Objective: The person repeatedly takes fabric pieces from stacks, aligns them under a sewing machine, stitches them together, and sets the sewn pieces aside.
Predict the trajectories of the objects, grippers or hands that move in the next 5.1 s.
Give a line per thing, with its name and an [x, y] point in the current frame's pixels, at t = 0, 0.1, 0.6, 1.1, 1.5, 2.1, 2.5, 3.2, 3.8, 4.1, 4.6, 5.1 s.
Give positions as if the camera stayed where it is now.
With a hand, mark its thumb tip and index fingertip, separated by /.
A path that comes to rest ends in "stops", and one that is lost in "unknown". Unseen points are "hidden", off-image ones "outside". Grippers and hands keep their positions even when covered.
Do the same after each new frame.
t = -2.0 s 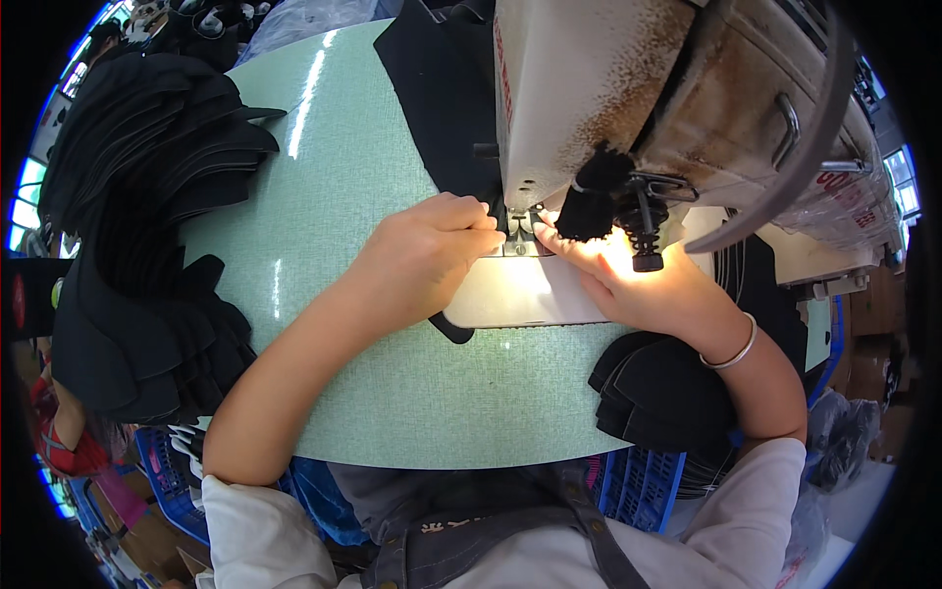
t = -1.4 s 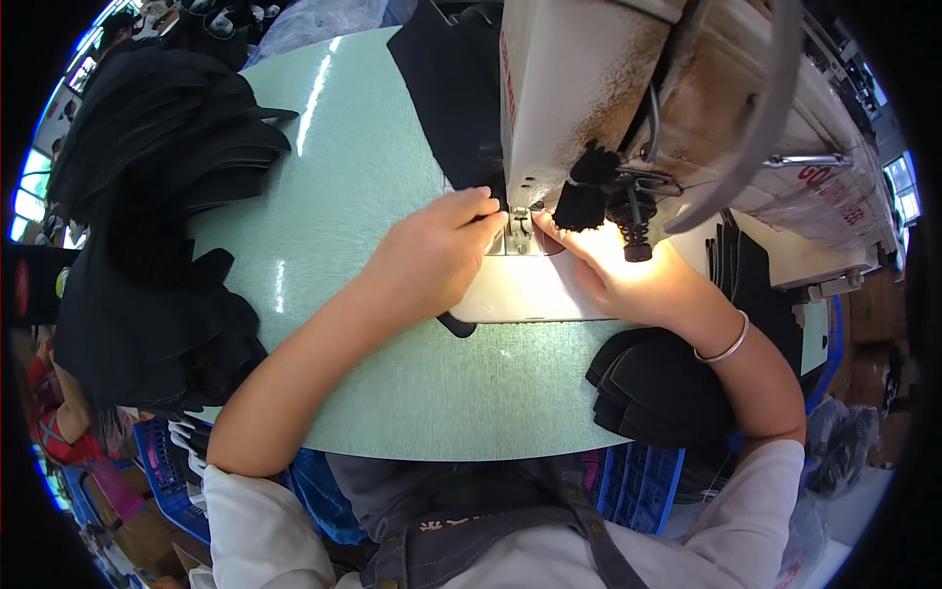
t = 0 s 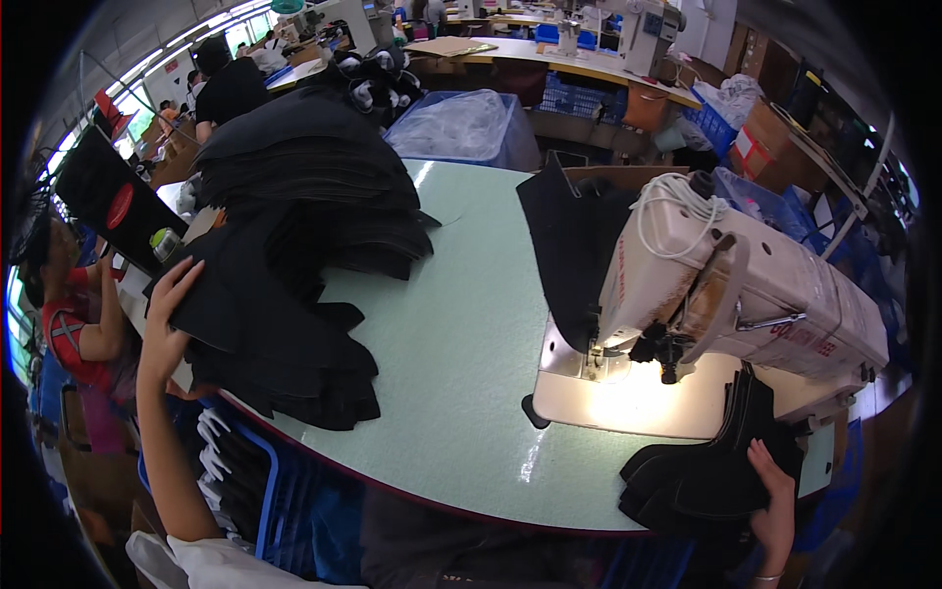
curved black fabric piece: [240, 309] [239, 306] [518, 398] [531, 415] [523, 421] [532, 425] [528, 426] [534, 414] [535, 401] [529, 400] [534, 372] [529, 355]
curved black fabric piece: [732, 471] [734, 470] [629, 458] [608, 445] [610, 432] [607, 436] [609, 435] [610, 412] [611, 406] [622, 415] [625, 399] [634, 396]
left hand: [188, 315]/[195, 266] [179, 290]/[186, 255] [487, 491]/[543, 436] [515, 443]/[544, 418] [531, 440]/[560, 396] [553, 446]/[576, 400] [547, 448]/[581, 402] [555, 431]/[585, 383] [546, 437]/[584, 391] [516, 459]/[582, 414] [516, 432]/[581, 406] [516, 426]/[578, 402]
right hand: [752, 504]/[748, 453] [761, 486]/[776, 435] [632, 469]/[620, 441] [631, 446]/[631, 432] [615, 460]/[607, 409] [610, 470]/[600, 424] [610, 466]/[600, 424] [617, 453]/[602, 418] [624, 441]/[606, 404] [621, 451]/[598, 415] [631, 427]/[609, 399] [628, 431]/[607, 392]

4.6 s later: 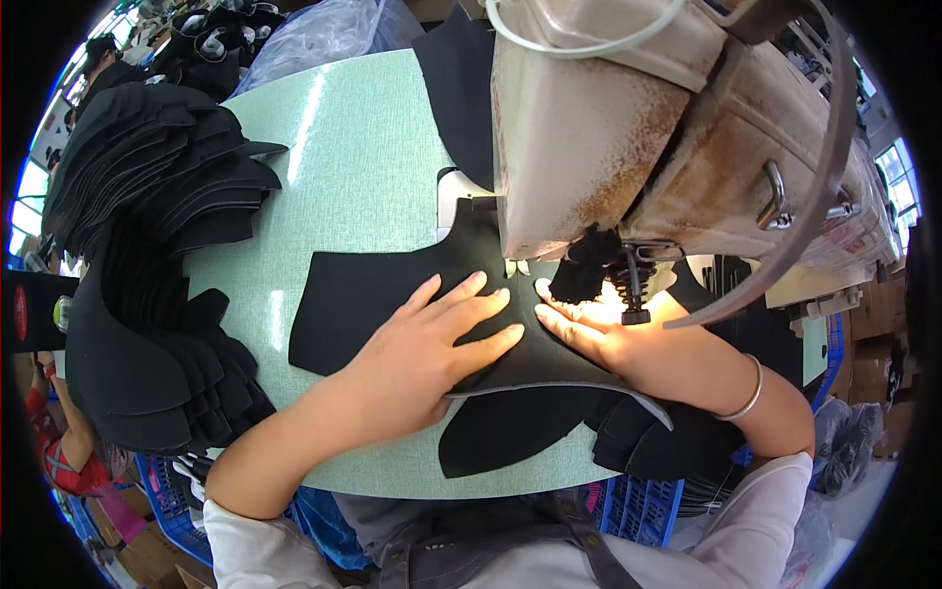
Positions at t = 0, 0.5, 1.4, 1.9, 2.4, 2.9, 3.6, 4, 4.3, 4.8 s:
curved black fabric piece: [442, 302] [428, 281] [395, 282] [427, 259] [401, 265] [413, 256] [405, 251] stops
curved black fabric piece: [574, 317] [586, 310] [606, 248] [578, 355] [584, 229] [572, 224] [571, 226] [565, 224] [570, 230] [580, 241]
left hand: [444, 381]/[516, 333] [440, 376]/[511, 329] [427, 341]/[474, 298] [443, 363]/[505, 320] [409, 319]/[465, 288] [417, 311]/[476, 284] [421, 309]/[470, 284] [433, 312]/[470, 287] [420, 315]/[469, 287] [418, 317]/[470, 290]
right hand: [591, 347]/[553, 314] [589, 352]/[548, 307] [532, 332]/[543, 316] [571, 346]/[556, 319] [518, 307]/[523, 283] [513, 320]/[523, 304] [505, 322]/[516, 291] [509, 317]/[515, 293] [514, 320]/[521, 296] [525, 321]/[533, 307]

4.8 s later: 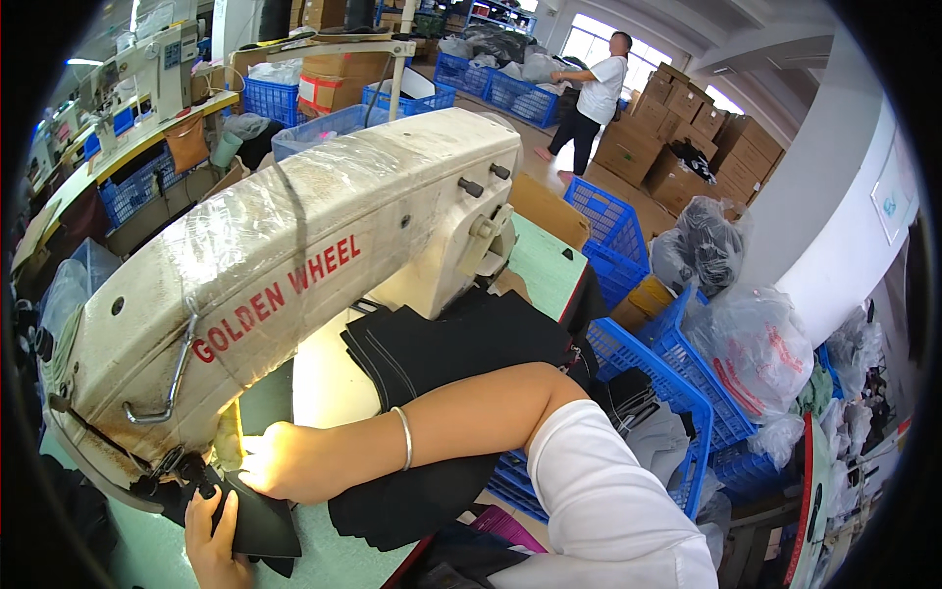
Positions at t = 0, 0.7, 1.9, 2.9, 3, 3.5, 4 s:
curved black fabric piece: [180, 504] [190, 509] [170, 481] [165, 457] [162, 464] [163, 454] [157, 452]
curved black fabric piece: [265, 406] [283, 408] [299, 506] [289, 479] [299, 493] [305, 478] [287, 484]
left hand: [223, 533]/[228, 497] [248, 537]/[241, 501] [263, 537]/[248, 492] [245, 521]/[241, 483] [263, 526]/[254, 489] [248, 527]/[251, 498] [257, 531]/[253, 505]
right hand: [282, 487]/[273, 476] [293, 484]/[257, 469] [301, 488]/[262, 473] [293, 466]/[260, 465] [319, 476]/[272, 465] [321, 450]/[280, 456] [311, 478]/[272, 481]

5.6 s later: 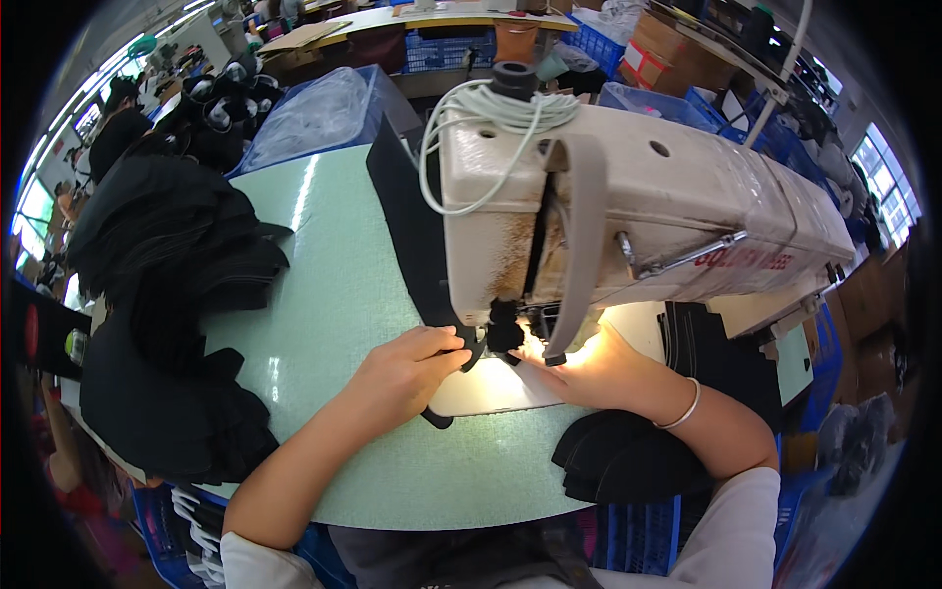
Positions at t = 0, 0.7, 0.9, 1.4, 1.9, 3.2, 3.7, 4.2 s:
curved black fabric piece: [417, 243] [422, 242] [418, 233] [419, 226] stops
curved black fabric piece: [511, 358] [503, 332] [504, 324] hidden hidden hidden hidden hidden
curved black fabric piece: [130, 390] [130, 390] [130, 390] [130, 390] [132, 399] hidden [391, 430] [429, 433]
curved black fabric piece: [684, 449] [684, 449] [684, 449] [684, 449] [684, 449] [700, 441] [708, 426] [537, 403]
left hand: [444, 372]/[463, 357] [448, 373]/[470, 352] [449, 375]/[472, 347] [450, 367]/[470, 326] [182, 433]/[138, 380] unknown
right hand: [542, 363]/[520, 348] [546, 362]/[516, 347] [541, 359]/[512, 344] [539, 350]/[509, 323] [688, 463]/[684, 399] [685, 492]/[698, 425] [729, 431]/[731, 378] [553, 455]/[523, 427]

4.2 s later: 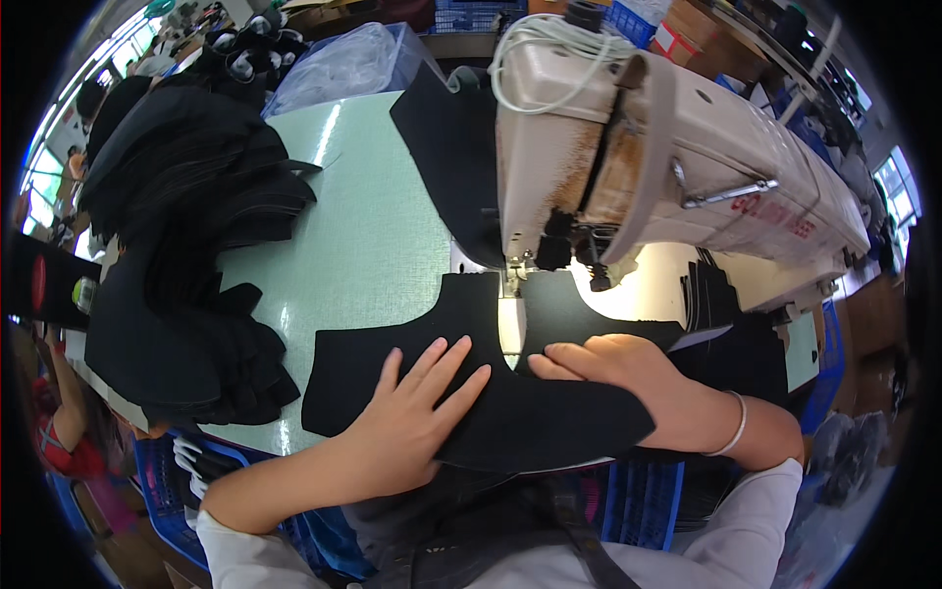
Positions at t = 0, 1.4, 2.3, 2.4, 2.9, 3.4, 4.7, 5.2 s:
curved black fabric piece: [449, 375] [475, 366] [478, 372] [477, 369] [476, 366] [478, 358] [473, 341] [468, 311]
curved black fabric piece: [574, 336] [564, 352] [563, 356] [562, 350] [553, 345] [563, 345] [551, 318] [561, 309]
left hand: [432, 438]/[471, 379] [485, 394]/[520, 339] [486, 406]/[517, 343] [488, 404]/[518, 343] [495, 402]/[518, 340] [481, 415]/[520, 337] [481, 378]/[518, 312] [463, 361]/[502, 322]
right hand: [576, 403]/[548, 371] [571, 383]/[550, 335] [572, 389]/[550, 339] [571, 388]/[552, 337] [570, 389]/[553, 337] [566, 389]/[546, 341] [570, 363]/[544, 315] [570, 359]/[551, 321]

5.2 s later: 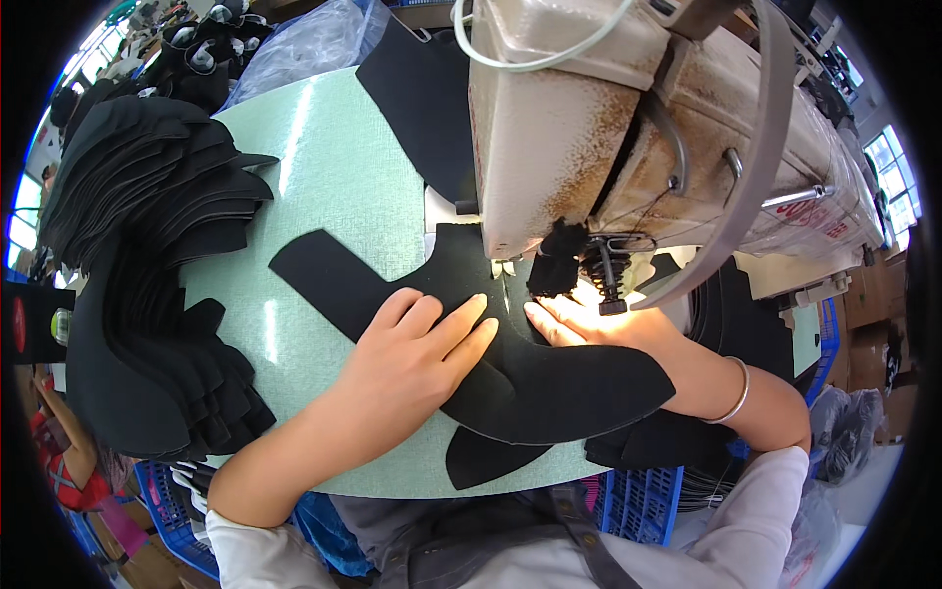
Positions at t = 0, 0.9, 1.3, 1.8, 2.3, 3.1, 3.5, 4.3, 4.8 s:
curved black fabric piece: [449, 317] [427, 296] [419, 263] [418, 251] [420, 224] [432, 220] [427, 212] [433, 171] [428, 164]
curved black fabric piece: [559, 317] [566, 310] [567, 330] [560, 339] [548, 333] [535, 333] [538, 332] [523, 283] [524, 273]
left hand: [448, 371]/[489, 325] [441, 380]/[510, 327] [404, 342]/[479, 332] [433, 352]/[491, 321] [456, 351]/[502, 301] [463, 357]/[492, 322] [468, 350]/[495, 318] [445, 309]/[475, 289] [446, 308]/[476, 290]
right hand: [568, 364]/[546, 321] [582, 340]/[555, 307] [589, 321]/[564, 298] [576, 338]/[566, 313] [574, 329]/[566, 312] [577, 340]/[528, 313] [563, 339]/[547, 322] [569, 313]/[557, 297] [573, 310]/[558, 293]

